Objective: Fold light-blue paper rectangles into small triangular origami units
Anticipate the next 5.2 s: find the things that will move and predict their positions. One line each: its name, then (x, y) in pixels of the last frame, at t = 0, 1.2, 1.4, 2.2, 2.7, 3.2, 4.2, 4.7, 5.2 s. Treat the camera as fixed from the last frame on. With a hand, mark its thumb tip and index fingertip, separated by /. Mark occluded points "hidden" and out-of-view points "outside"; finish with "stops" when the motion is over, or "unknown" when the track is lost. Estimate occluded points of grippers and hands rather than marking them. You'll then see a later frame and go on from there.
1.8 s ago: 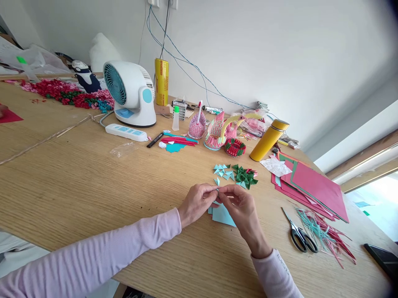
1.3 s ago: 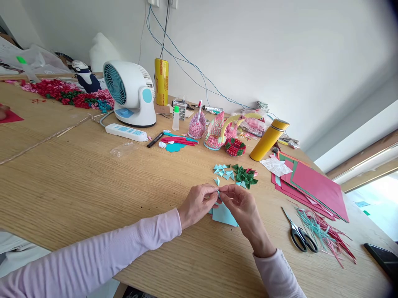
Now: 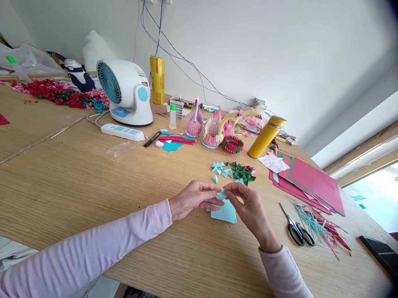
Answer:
small light-blue folded paper piece: (221, 195) (227, 188) (227, 188) (226, 189) (224, 190) (223, 189) (222, 189) (222, 188) (219, 189)
left hand: (223, 192)/(224, 192) (232, 183)/(226, 185) (234, 188)/(226, 187) (232, 189)/(229, 190) (227, 192)/(226, 189) (225, 192)/(224, 189) (228, 186)/(222, 185) (226, 182)/(223, 184) (225, 184)/(221, 185)
right hand: (225, 191)/(223, 191) (230, 189)/(233, 181) (231, 187)/(233, 183) (230, 187)/(231, 185) (227, 187)/(227, 187) (225, 189)/(225, 189) (228, 186)/(221, 184) stops

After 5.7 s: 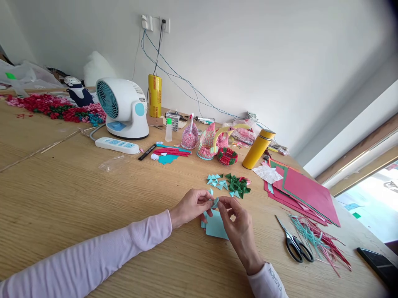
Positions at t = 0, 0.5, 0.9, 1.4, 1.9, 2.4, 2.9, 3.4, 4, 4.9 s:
left hand: (222, 204)/(217, 206) (217, 201)/(212, 198) (219, 208)/(215, 203) (217, 205)/(219, 208) (217, 202)/(220, 202) (214, 205)/(222, 203) (210, 205)/(221, 207) (212, 200)/(216, 200) (210, 195)/(210, 198) (214, 202)/(213, 208)
right hand: (219, 203)/(216, 203) (218, 203)/(218, 207) (217, 204)/(216, 206) (216, 204)/(214, 205) (216, 204)/(210, 202) (215, 203)/(212, 202) (216, 203)/(212, 198) (218, 200)/(217, 194) (214, 197)/(219, 190) (213, 203)/(215, 198)

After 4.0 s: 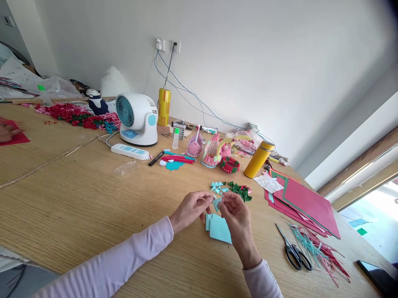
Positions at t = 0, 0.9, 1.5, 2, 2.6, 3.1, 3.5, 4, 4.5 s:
small light-blue folded paper piece: (216, 204) (217, 209) (212, 209) (212, 207) (215, 208) (215, 209) (216, 211) (213, 212) (213, 210)
left hand: (215, 200)/(215, 203) (218, 206)/(217, 212) (215, 204)/(213, 208) (214, 203)/(214, 205) (216, 205)/(213, 208) (217, 212)/(211, 211) stops
right hand: (219, 202)/(223, 196) (218, 208)/(219, 203) (215, 208)/(218, 203) (215, 207)/(217, 202) (219, 207)/(221, 202) (220, 208)/(220, 206) (222, 210)/(219, 206) (218, 212)/(216, 206) (216, 211)/(214, 214)

